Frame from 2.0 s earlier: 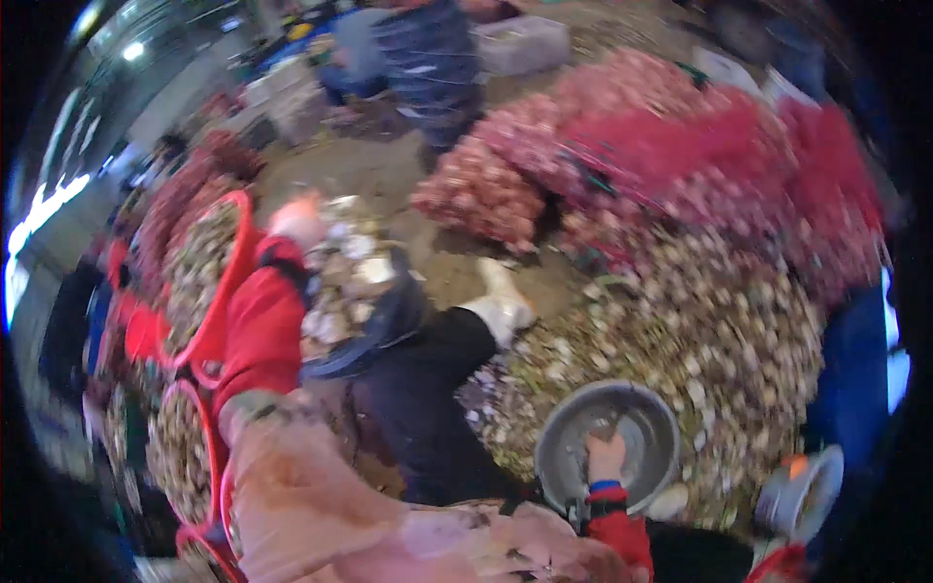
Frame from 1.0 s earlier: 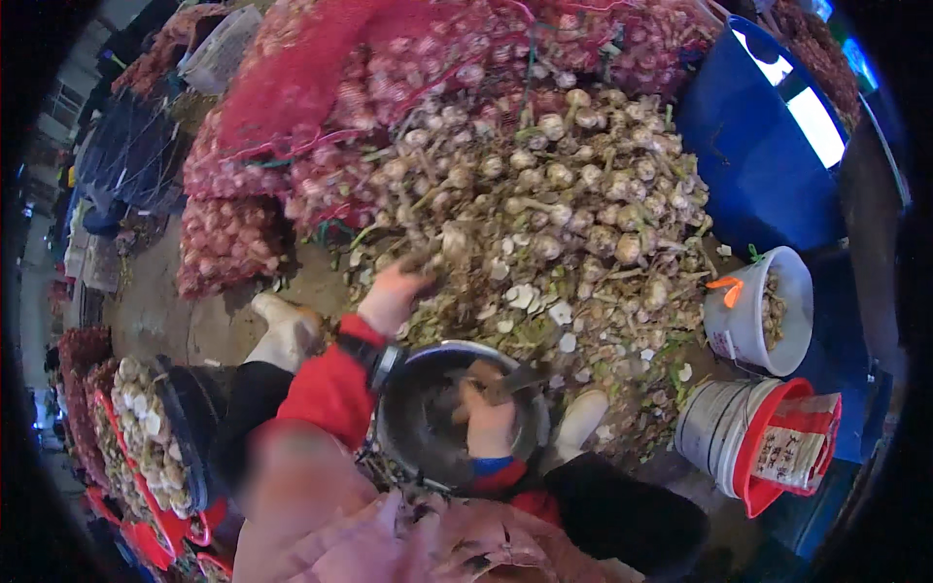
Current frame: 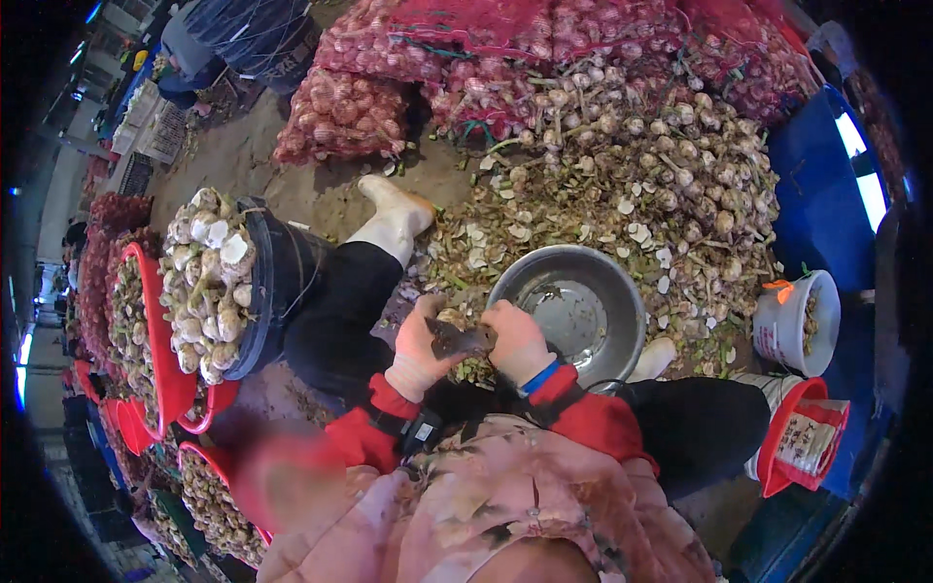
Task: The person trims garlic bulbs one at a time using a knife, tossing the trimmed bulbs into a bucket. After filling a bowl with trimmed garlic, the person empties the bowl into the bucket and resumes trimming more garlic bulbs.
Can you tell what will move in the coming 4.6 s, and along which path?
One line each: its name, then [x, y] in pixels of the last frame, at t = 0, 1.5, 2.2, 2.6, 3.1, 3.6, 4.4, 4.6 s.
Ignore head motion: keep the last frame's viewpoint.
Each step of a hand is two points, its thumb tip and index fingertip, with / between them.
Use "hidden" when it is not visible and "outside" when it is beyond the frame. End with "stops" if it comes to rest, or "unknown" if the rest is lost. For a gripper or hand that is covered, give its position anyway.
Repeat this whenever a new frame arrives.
small trimming knife: [461, 340] [546, 295] [593, 300] [593, 295] [471, 328] [576, 296] [510, 308] [561, 289]
garlic bulb: hidden hidden hidden [570, 190] [476, 302] [436, 318] [355, 282] [200, 276]
left hand: [471, 345]/[446, 298] [171, 238]/[159, 229] [599, 133]/[594, 118] [577, 207]/[567, 167] [489, 330]/[477, 277] [460, 318]/[428, 280] [379, 294]/[369, 268] [212, 259]/[175, 258]
right hand: [500, 332]/[493, 317] [539, 316]/[542, 306] [570, 298]/[574, 290] [558, 296]/[562, 287] [505, 328]/[501, 314] [554, 305]/[554, 295] [501, 316]/[507, 302] [534, 311]/[539, 301]

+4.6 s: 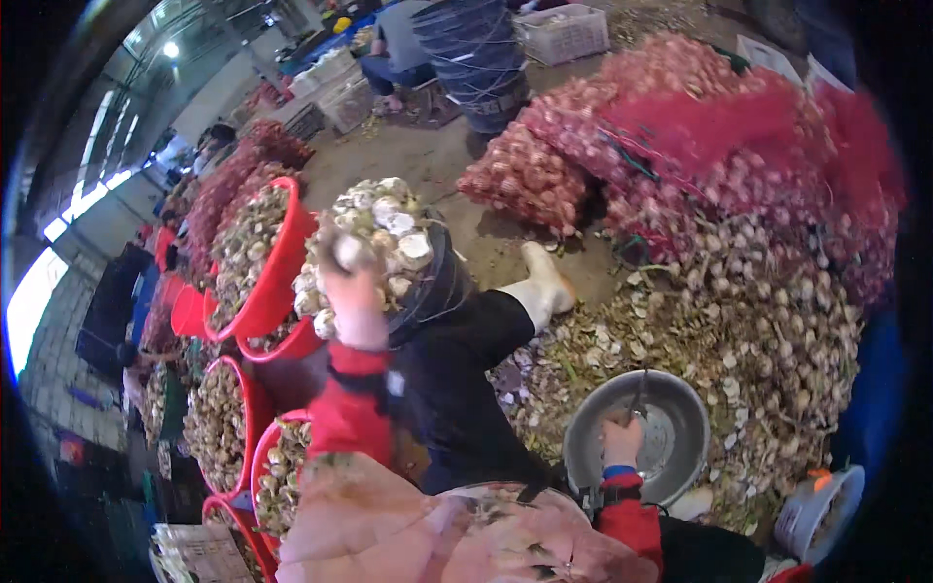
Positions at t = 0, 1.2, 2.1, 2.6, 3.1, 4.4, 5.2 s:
small trimming knife: [634, 404] [650, 416] [580, 397] [576, 404] [624, 410] hidden [574, 396]
garlic bulb: hidden [689, 239] [563, 393] [534, 354] [394, 285] hidden hidden
garlic bulb: hidden hidden hidden hidden hidden [725, 238] [594, 378]
left hand: [370, 245]/[332, 224] [693, 248]/[686, 232] [566, 419]/[566, 369] [538, 362]/[551, 351] [401, 288]/[384, 268] [724, 244]/[726, 223] [601, 397]/[605, 359]
right hand: [604, 415]/[611, 408] [626, 412]/[632, 404] [589, 418]/[592, 405] [573, 412]/[582, 393] [598, 419]/[603, 413] [636, 403]/[639, 397] [596, 413]/[598, 400]

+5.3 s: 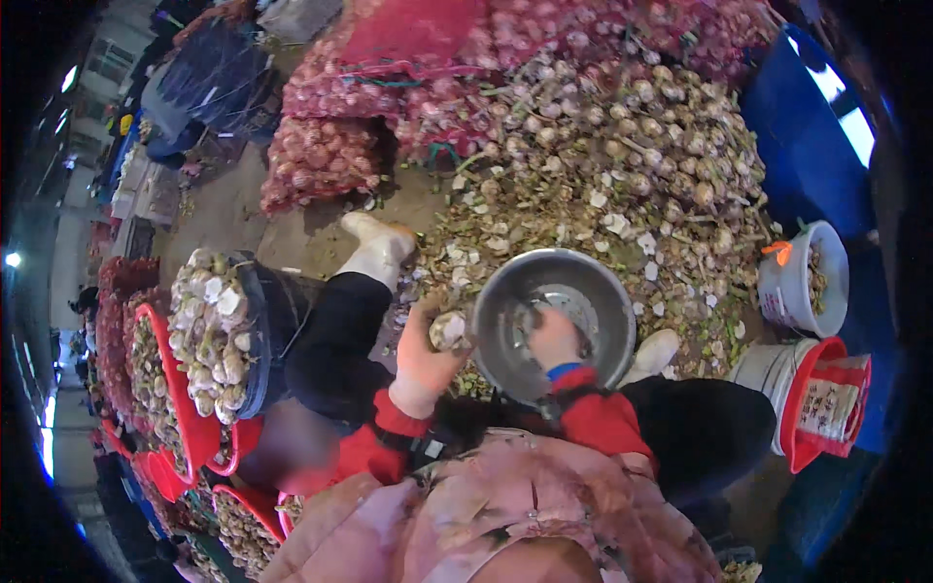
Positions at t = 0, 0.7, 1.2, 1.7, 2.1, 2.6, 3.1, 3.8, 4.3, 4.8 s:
small trimming knife: [526, 315] [487, 330] [519, 292] [560, 286] [567, 288] [572, 296] [539, 289] [434, 369] [467, 349] [514, 312]
garlic bulb: [448, 329] [351, 330] [196, 351] hidden hidden hidden hidden hidden hidden hidden
garlic bulb: hidden hidden hidden hidden hidden [532, 145] [445, 254] [419, 351] [363, 314] [318, 311]
left hand: [470, 331]/[442, 294] [371, 328]/[361, 302] [193, 346]/[171, 335] [390, 192]/[380, 173] [557, 84]/[547, 56] [527, 159]/[522, 132] [466, 263]/[459, 236] [452, 371]/[416, 328] [371, 323]/[383, 306] [329, 330]/[322, 298]
right hand: [525, 318]/[524, 305] [486, 340]/[486, 326] [506, 327]/[505, 317] [514, 303]/[519, 294] [543, 298]/[548, 288] [541, 301]/[544, 293] [514, 308]/[520, 295] [469, 351]/[459, 339] [476, 337]/[473, 323] [506, 319]/[509, 312]

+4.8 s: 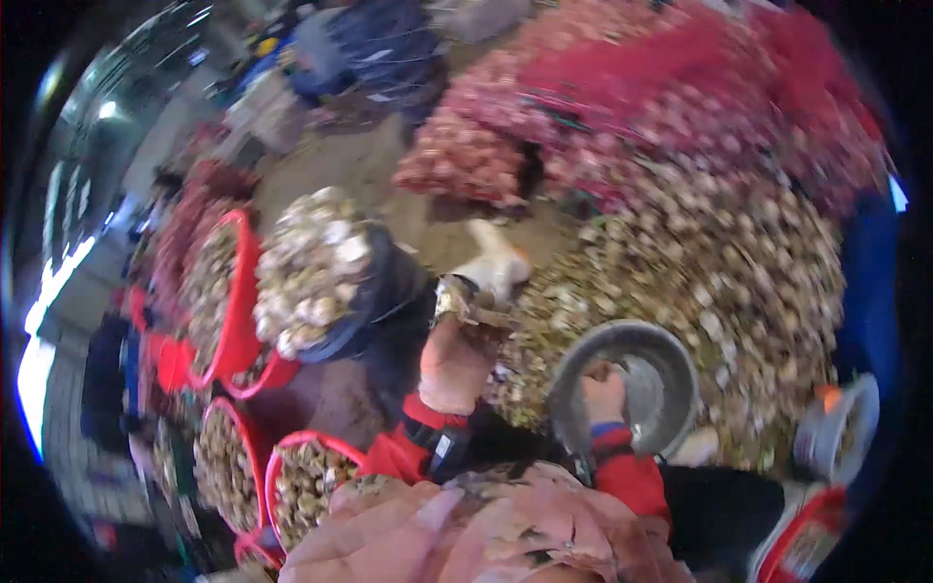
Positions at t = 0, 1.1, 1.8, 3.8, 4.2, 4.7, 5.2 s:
small trimming knife: [598, 369] hidden [630, 356] [630, 352] [632, 356] [633, 362] [606, 351]
garlic bulb: hidden hidden hidden hidden hidden [594, 230] [563, 348]
left hand: [459, 318]/[459, 287] [619, 244]/[619, 239] [606, 325]/[605, 296] [238, 271]/[251, 264] [485, 255]/[481, 237] [597, 244]/[591, 227] [568, 374]/[575, 329]
right hand: [589, 373]/[593, 368] [613, 372]/[618, 362] [602, 366]/[611, 358] [601, 374]/[608, 365] [597, 365]/[603, 360] [606, 368]/[614, 357] [578, 354]/[586, 337]

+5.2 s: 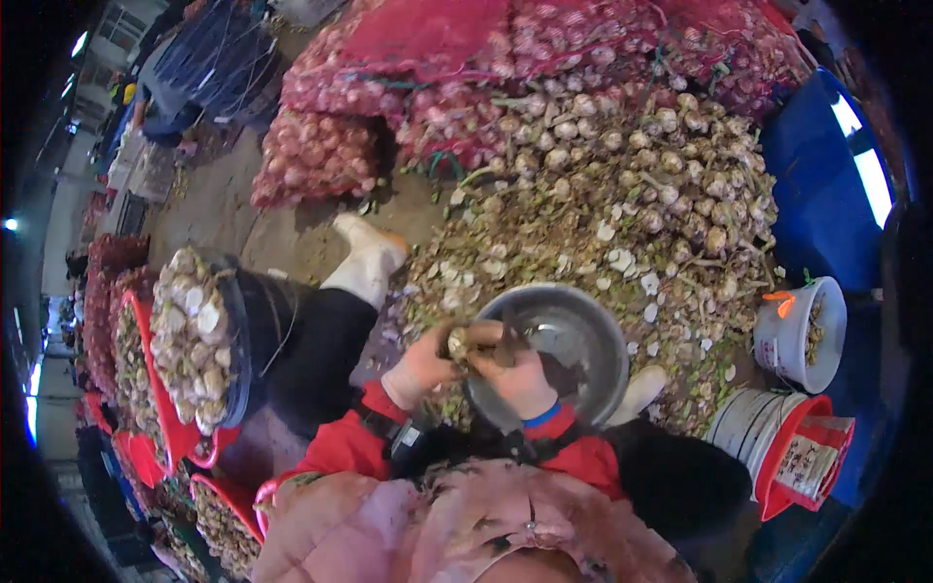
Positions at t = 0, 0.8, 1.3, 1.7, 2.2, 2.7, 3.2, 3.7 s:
small trimming knife: [506, 338] [534, 343] [451, 353] [532, 331] [529, 318] [545, 321] [547, 338] [494, 336]
garlic bulb: [459, 343] [396, 376] [379, 347] [215, 368] [176, 374] hidden hidden hidden
garlic bulb: hidden hidden hidden hidden hidden hidden [494, 173] [461, 299]
left hand: [472, 370]/[469, 317] [410, 385]/[387, 352] [389, 354]/[413, 331] [229, 380]/[219, 351] [178, 373]/[172, 370] [372, 268]/[367, 241] [500, 181]/[482, 170] [467, 320]/[462, 272]
right hand: [475, 349]/[479, 328] [517, 351]/[517, 341] [471, 359]/[472, 338] [508, 348]/[511, 337] [510, 354]/[514, 342] [512, 341]/[517, 331] [512, 356]/[515, 343] [491, 345]/[496, 332]

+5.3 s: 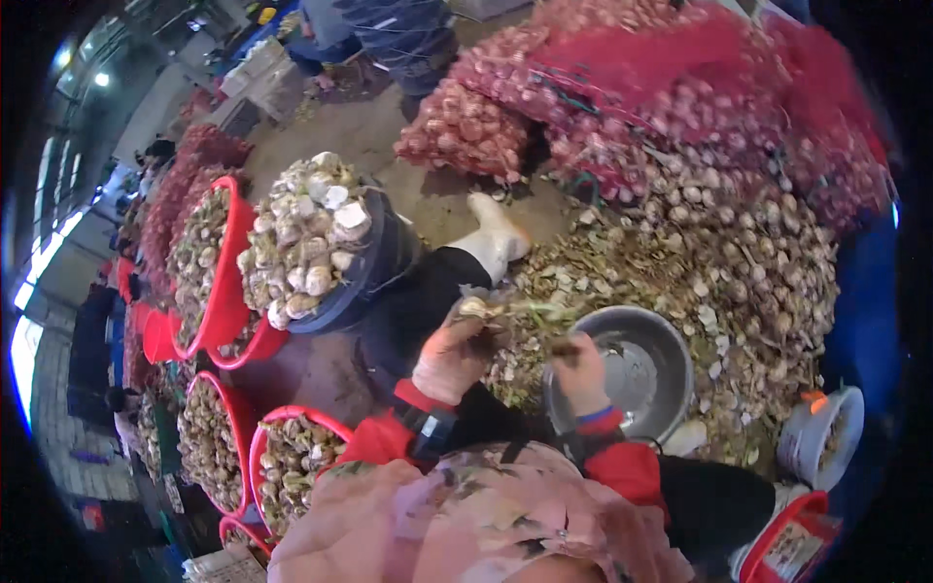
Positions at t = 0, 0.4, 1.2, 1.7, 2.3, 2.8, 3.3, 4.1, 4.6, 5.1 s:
small trimming knife: [561, 350] [581, 354] [605, 343] [652, 347] [647, 351] [562, 341] [580, 361] [545, 339] [537, 348] [610, 340]
garlic bulb: hidden hidden hidden hidden hidden [545, 314] [526, 371] [507, 293] [494, 291] [488, 290]
left hand: [474, 320]/[484, 294] [470, 342]/[480, 297] [201, 243]/[193, 239] [553, 270]/[554, 253] [606, 239]/[605, 220] [564, 342]/[565, 299] [532, 393]/[535, 333] [541, 326]/[543, 312] [518, 318]/[523, 304] [515, 332]/[519, 310]
right hand: [553, 362]/[555, 346] [567, 361]/[571, 348] [582, 357]/[588, 342] [609, 340]/[615, 331] [613, 343]/[617, 335] [573, 354]/[580, 341] [579, 364]/[581, 350] [558, 352]/[567, 336] [537, 354]/[544, 338] [595, 337]/[605, 332]

